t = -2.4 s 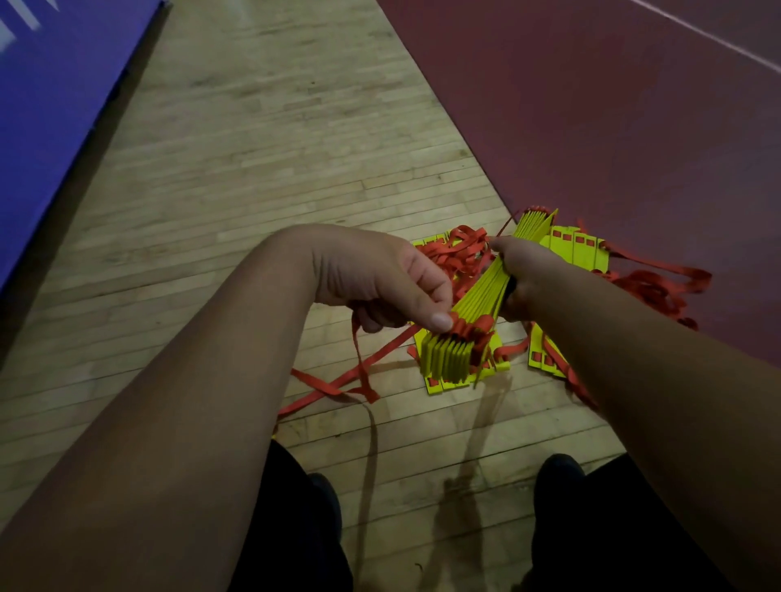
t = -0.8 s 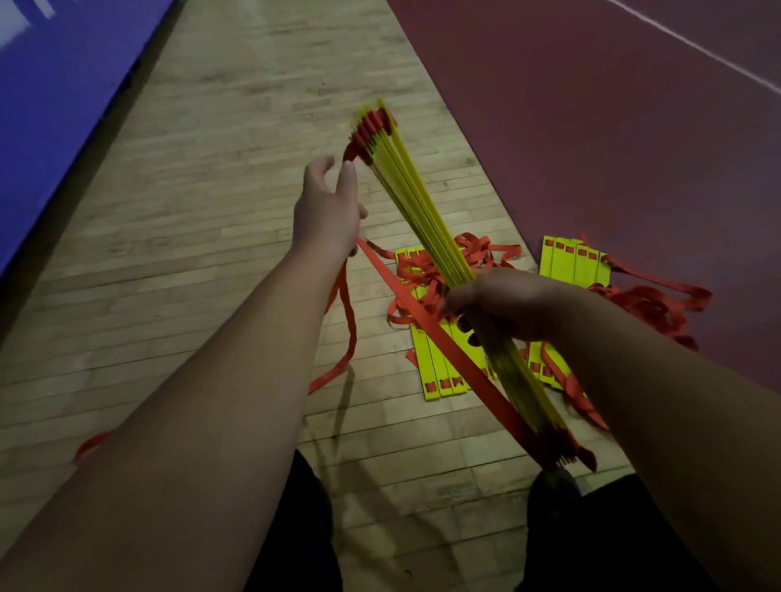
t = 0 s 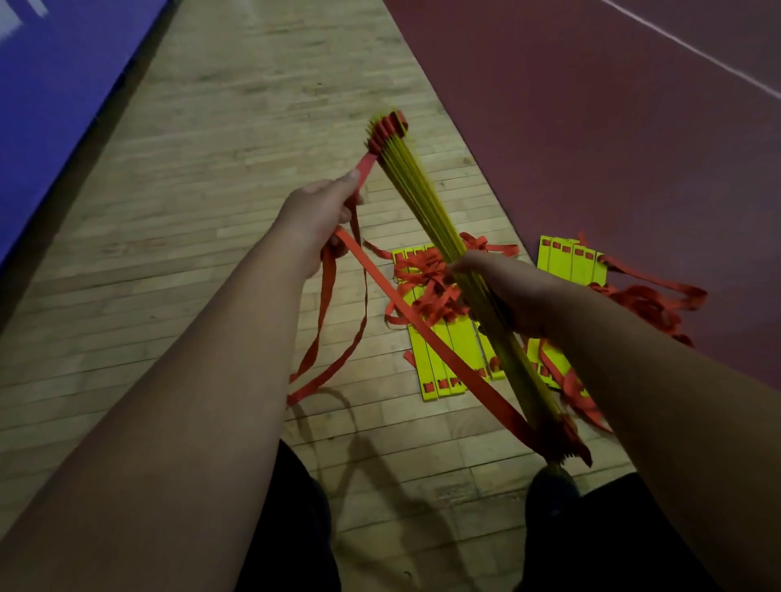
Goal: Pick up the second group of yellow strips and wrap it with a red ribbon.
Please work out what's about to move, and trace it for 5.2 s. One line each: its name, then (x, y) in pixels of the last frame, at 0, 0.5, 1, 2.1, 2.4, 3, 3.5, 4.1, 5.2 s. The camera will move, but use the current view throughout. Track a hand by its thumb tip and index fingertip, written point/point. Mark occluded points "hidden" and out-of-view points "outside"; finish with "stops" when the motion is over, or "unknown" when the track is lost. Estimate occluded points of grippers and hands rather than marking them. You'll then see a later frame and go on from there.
bundle of yellow strips with red ribbon: (469, 281) (501, 274) (526, 276) (538, 290) (529, 298) (505, 313) (497, 313) (501, 320) (469, 310)
left hand: (359, 173)/(364, 203) (389, 249)/(390, 247) (399, 243)/(386, 268) (369, 316)/(374, 310) (379, 305)/(385, 300) (392, 293)/(392, 293) (390, 269)/(392, 271) (401, 279)/(399, 284) (404, 280)/(396, 285)
right hand: (450, 269)/(446, 292) (465, 265)/(484, 266) (490, 264)/(510, 247) (514, 274)/(521, 261) (495, 281)/(511, 289) (486, 297)/(499, 304) (466, 284)/(475, 291) (468, 286)/(475, 296) (459, 288)/(450, 274)

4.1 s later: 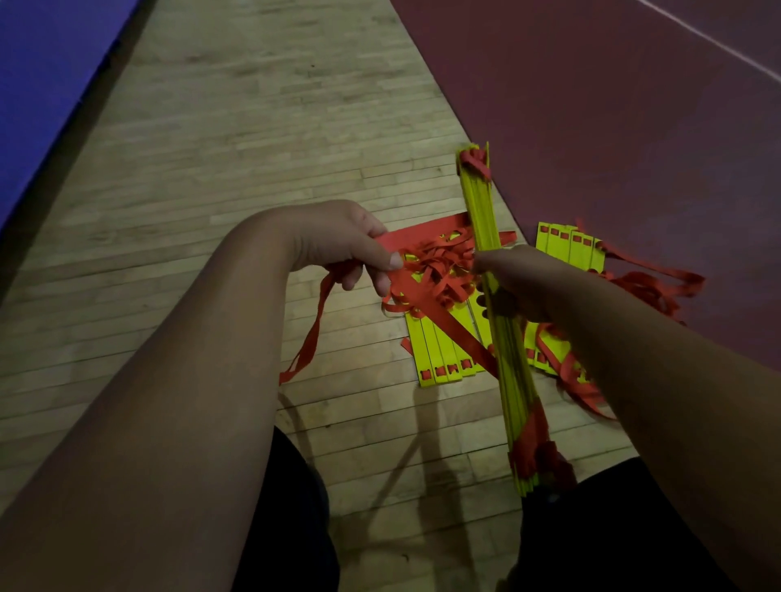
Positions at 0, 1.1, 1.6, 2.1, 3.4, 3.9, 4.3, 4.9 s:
bundle of yellow strips with red ribbon: (500, 305) (468, 295) (473, 306) (470, 311) (451, 237) (435, 232) (441, 238) (441, 236)
left hand: (399, 263)/(396, 268) (402, 264)/(394, 270) (415, 267)/(402, 272) (416, 269)/(405, 275) (441, 172)/(440, 226) (425, 179)/(414, 230) (446, 197)/(413, 255) (438, 174)/(428, 235)
right hand: (466, 271)/(474, 281) (458, 272)/(448, 258) (433, 284)/(438, 283) (455, 275)/(441, 278) (432, 245)/(416, 263) (426, 239)/(433, 264) (420, 286)/(444, 257) (427, 238)/(422, 256)

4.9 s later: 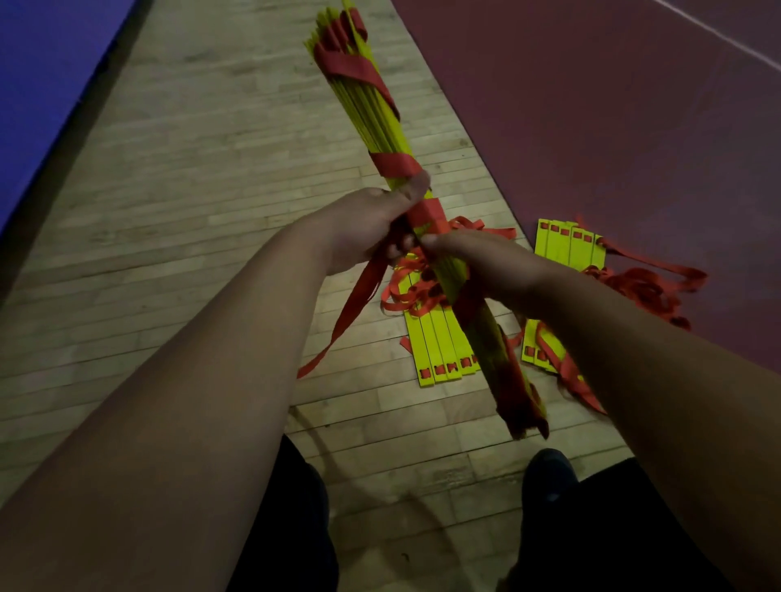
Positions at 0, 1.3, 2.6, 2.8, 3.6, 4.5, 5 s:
bundle of yellow strips with red ribbon: (434, 234) (445, 249) (455, 256) (443, 258) (454, 262) (455, 259) (457, 255)
left hand: (430, 172)/(422, 234) (427, 183)/(415, 218) (426, 184)/(411, 238) (436, 181)/(423, 240) (428, 192)/(411, 234) (433, 168)/(427, 213) (430, 166)/(425, 224)
right hand: (420, 237)/(416, 255) (425, 231)/(413, 265) (423, 265)/(430, 267) (423, 277)/(434, 256) (418, 277)/(429, 280) (424, 232)/(406, 272) (410, 267)/(438, 261)

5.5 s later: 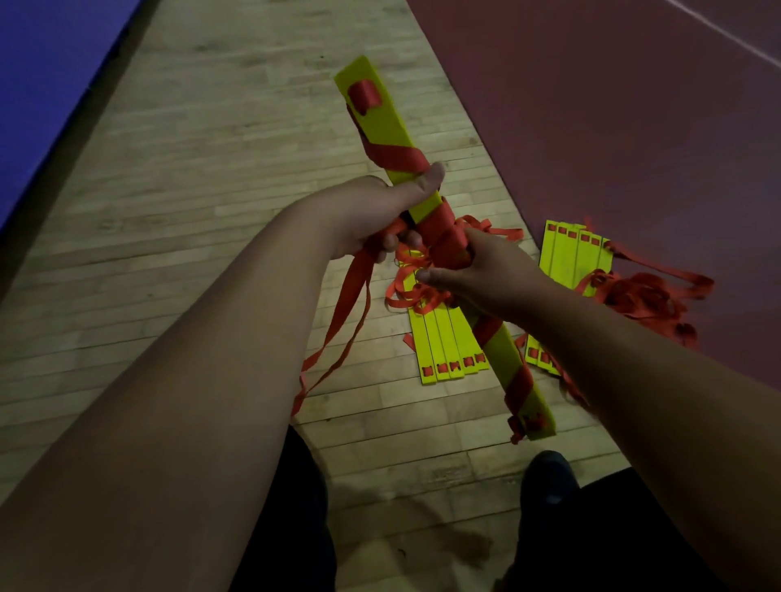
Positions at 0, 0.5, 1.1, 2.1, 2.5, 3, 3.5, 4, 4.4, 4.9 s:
bundle of yellow strips with red ribbon: (454, 254) (469, 252) (477, 257) (476, 259) (456, 261) (473, 269) (462, 273) (484, 291) (477, 278) (464, 279)
left hand: (445, 164)/(424, 226) (443, 158)/(435, 205) (446, 166)/(437, 215) (457, 155)/(443, 219) (444, 166)/(430, 212) (455, 153)/(445, 205) (445, 157)/(428, 212) (453, 138)/(448, 223) (441, 156)/(427, 213) (456, 167)/(436, 212)
right hand: (418, 275)/(437, 255) (439, 234)/(428, 264) (435, 260)/(451, 240) (416, 261)/(441, 258) (428, 274)/(441, 252) (432, 269)/(439, 261) (420, 257)/(431, 261) (449, 249)/(440, 259) (428, 245)/(437, 243) (426, 257)/(439, 245)

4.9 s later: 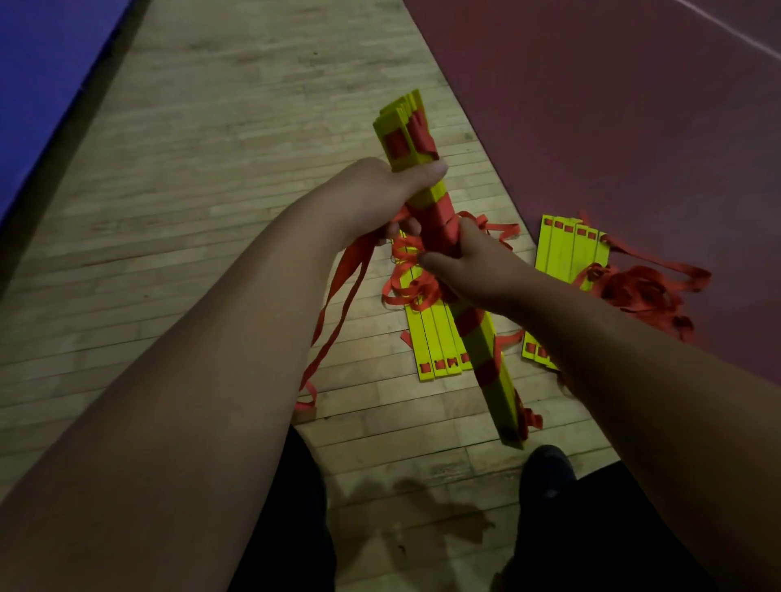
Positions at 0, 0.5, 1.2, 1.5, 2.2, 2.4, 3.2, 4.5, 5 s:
bundle of yellow strips with red ribbon: (456, 275) (469, 278) (461, 264) (471, 280) (468, 300) (461, 294) (482, 280) (482, 284) (476, 300)
left hand: (446, 162)/(427, 208) (449, 145)/(425, 214) (446, 146)/(429, 198) (444, 128)/(423, 190) (454, 169)/(432, 221) (441, 169)/(422, 214) (431, 147)/(424, 210) (448, 158)/(430, 208) (427, 126)/(403, 175)
right hand: (418, 254)/(432, 241) (422, 237)/(428, 255) (420, 247)/(443, 234) (426, 237)/(412, 247) (435, 284)/(456, 250) (423, 280)/(444, 244) (429, 250)/(437, 246) (434, 271)/(454, 239) (417, 253)/(408, 254)

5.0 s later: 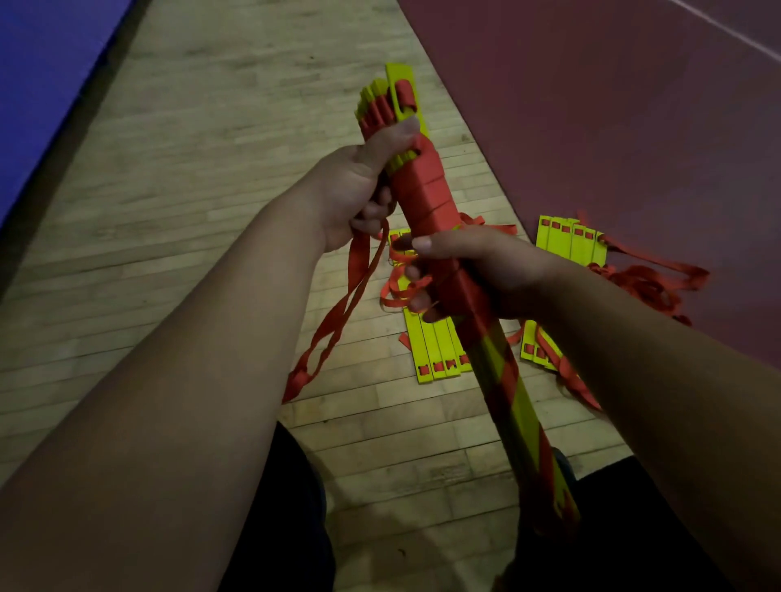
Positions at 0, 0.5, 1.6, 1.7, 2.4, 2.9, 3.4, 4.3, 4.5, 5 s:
left hand: (419, 130)/(396, 179) (426, 175)/(409, 211) (410, 153)/(393, 192) (413, 153)/(399, 190) (402, 121)/(382, 180) (404, 128)/(391, 107) (394, 138)/(371, 119) (400, 148)/(376, 182) (401, 169)/(381, 198) (407, 126)/(389, 170)
right hand: (411, 257)/(402, 257) (419, 287)/(434, 255) (414, 258)/(429, 244) (416, 258)/(434, 241) (407, 248)/(421, 245) (407, 260)/(421, 260) (398, 256)/(412, 248) (405, 237)/(418, 250) (406, 248)/(428, 244) (404, 235)/(421, 255)

